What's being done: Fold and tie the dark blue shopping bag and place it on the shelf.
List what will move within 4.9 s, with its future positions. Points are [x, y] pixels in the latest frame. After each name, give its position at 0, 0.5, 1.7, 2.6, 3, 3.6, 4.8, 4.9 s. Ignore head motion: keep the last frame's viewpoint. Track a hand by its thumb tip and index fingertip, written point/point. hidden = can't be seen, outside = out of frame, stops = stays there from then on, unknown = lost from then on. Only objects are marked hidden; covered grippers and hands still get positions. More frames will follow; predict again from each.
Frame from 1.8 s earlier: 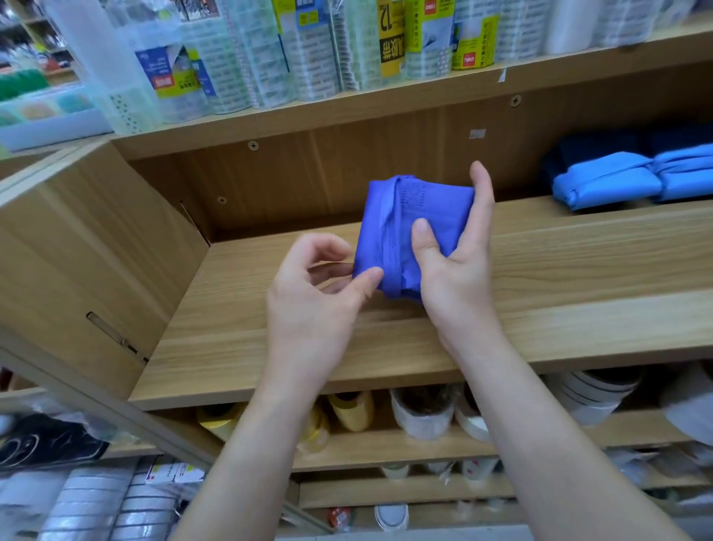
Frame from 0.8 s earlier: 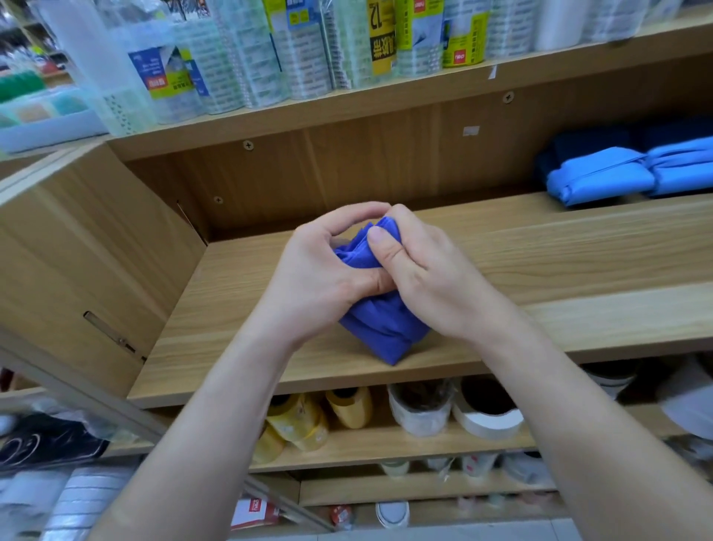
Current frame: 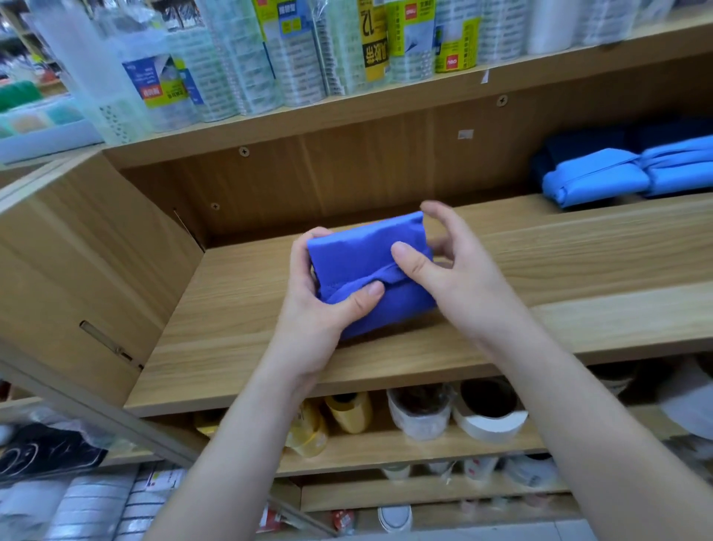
dark blue shopping bag: [371, 273] [372, 282] [414, 278] [474, 234] [492, 203] [503, 199] [564, 221] hidden
left hand: [387, 291]/[348, 243] [349, 249]/[363, 236] [382, 245]/[397, 239] [478, 263]/[467, 206] [490, 218]/[483, 171] [500, 212]/[494, 168] outside outside
right hand: [391, 248]/[404, 208] [371, 265]/[385, 225] [440, 238]/[429, 224] [541, 223]/[532, 202] [580, 203]/[571, 165] [613, 203]/[597, 172] outside outside

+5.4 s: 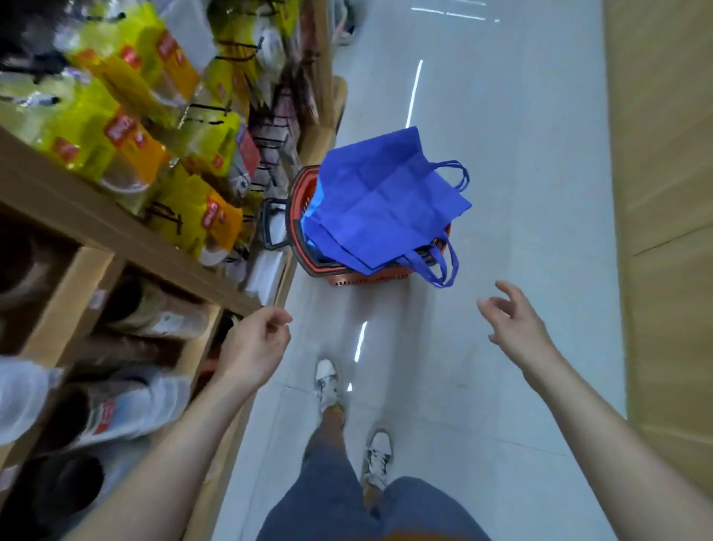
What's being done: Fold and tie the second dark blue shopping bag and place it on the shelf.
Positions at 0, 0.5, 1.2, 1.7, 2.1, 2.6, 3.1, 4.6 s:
dark blue shopping bag: [340, 252] [340, 252] [344, 229] [345, 204] [349, 139] [402, 124] [290, 190] hidden
left hand: [285, 328]/[292, 323] [347, 261]/[353, 257] [354, 231]/[358, 227] [313, 142]/[311, 144] [297, 70]/[299, 77] [370, 58]/outside [225, 182]/[239, 170] unknown
right hand: [478, 300]/[492, 280] [406, 243]/[412, 229] [388, 239]/[385, 241] [416, 192]/[399, 205] [419, 79]/[436, 100] [389, 36]/[386, 45] [233, 55]/outside unknown

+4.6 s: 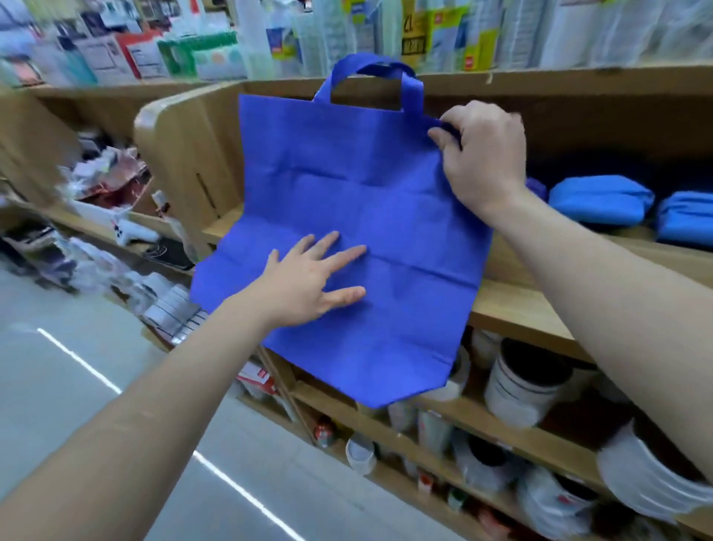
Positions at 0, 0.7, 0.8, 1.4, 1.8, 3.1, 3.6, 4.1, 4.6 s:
dark blue shopping bag: [351, 245] [309, 209] [309, 209] [327, 215] [317, 211] [318, 226] [323, 227] [331, 232] [293, 265]
left hand: [362, 292]/[363, 245] [221, 297]/[276, 252] [237, 259]/[255, 241] [254, 244]/[275, 230] [230, 246]/[249, 224] [238, 249]/[258, 220] [238, 205]/[235, 199] [266, 227]/[292, 219] [238, 263]/[270, 258]
right hand: [436, 124]/[444, 120] [388, 276]/[377, 258] [386, 261]/[391, 276] [424, 251]/[414, 238] [380, 286]/[385, 256] [378, 278]/[394, 244] [436, 228]/[446, 220] [434, 231]/[452, 223] [316, 243]/[331, 219]

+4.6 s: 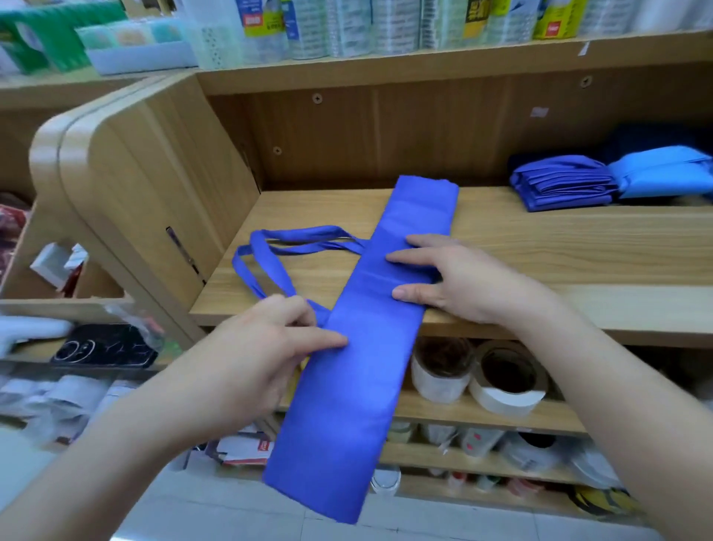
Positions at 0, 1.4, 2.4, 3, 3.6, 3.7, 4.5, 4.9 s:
dark blue shopping bag: [373, 329] [391, 252] [390, 248] [408, 263] [453, 256] [461, 256] [493, 258] [508, 254]
left hand: [306, 354]/[347, 331] [380, 340]/[392, 280] [396, 260]/[386, 226] [407, 249]/[398, 222] [386, 310]/[387, 267] [371, 306]/[376, 273] [358, 335]/[351, 298] [428, 289]/[405, 307]
right hand: [389, 289]/[383, 250] [392, 253]/[412, 209] [421, 201]/[401, 207] [409, 223]/[392, 218] [439, 259]/[456, 241] [455, 258]/[457, 240] [459, 254]/[494, 230] [459, 243]/[480, 236]

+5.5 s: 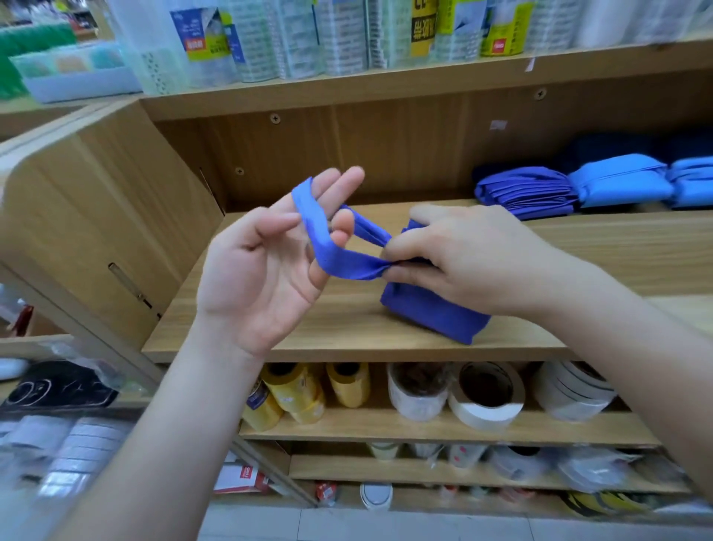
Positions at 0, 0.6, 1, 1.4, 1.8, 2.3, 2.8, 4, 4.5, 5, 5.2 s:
dark blue shopping bag: [435, 296] [478, 339] [454, 325] [446, 311] [483, 330] [480, 324] [437, 264] [450, 264] [439, 270] [424, 246] [432, 229]
left hand: [313, 224]/[350, 178] [332, 293]/[304, 306] [257, 169]/[346, 180] [274, 167]/[348, 192] [353, 306]/[363, 176] [304, 170]/[369, 174] [302, 108]/[422, 157] [431, 290]/[416, 219] [444, 300]/[395, 287] [411, 283]/[396, 263] [416, 271]/[395, 257]
right hand: [379, 271]/[384, 271] [410, 307]/[400, 323] [431, 328]/[375, 196] [404, 302]/[371, 243] [432, 328]/[406, 298] [449, 318]/[393, 228] [432, 273]/[377, 225] [439, 242]/[454, 206] [430, 239]/[448, 219] [422, 239]/[416, 209] [416, 222]/[443, 195]

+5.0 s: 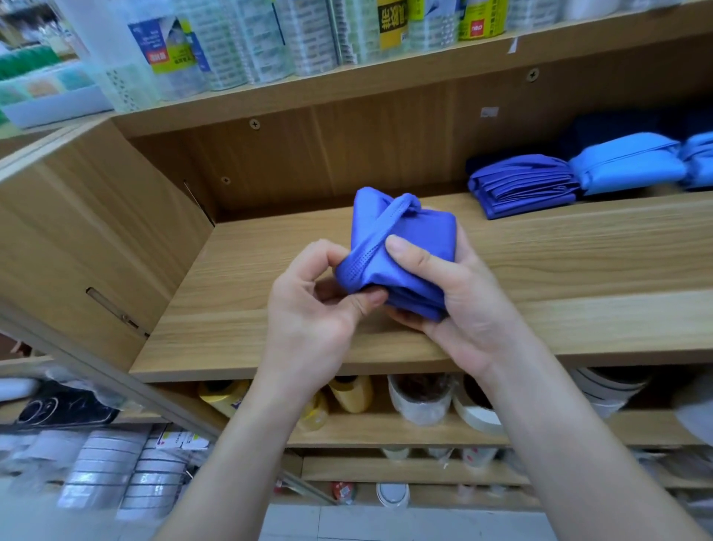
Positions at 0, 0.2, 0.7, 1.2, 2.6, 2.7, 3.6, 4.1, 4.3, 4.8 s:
dark blue shopping bag: [524, 185] [524, 185] [524, 185] [524, 185] [520, 182] [505, 190] [476, 177] [503, 173] stops
dark blue shopping bag: [401, 254] [411, 234] [418, 223] [428, 230] [442, 228] [439, 238] [488, 222] [509, 223] [520, 221] [540, 223]
left hand: [391, 294]/[371, 275] [397, 280]/[371, 268] [396, 264]/[379, 270] [425, 286]/[429, 281] [447, 239]/[424, 168] [448, 228]/[421, 173] [500, 218]/[455, 199] [493, 201]/[473, 183] [500, 198]/[497, 189] [501, 208]/[500, 201]
right hand: [395, 248]/[395, 213] [394, 228]/[423, 196] [405, 214]/[445, 186] [461, 207]/[441, 207] [515, 202]/[510, 141] [508, 217]/[495, 153] [521, 159]/[518, 149] [533, 224]/[527, 176] [531, 238]/[538, 202] [572, 250]/[570, 166]

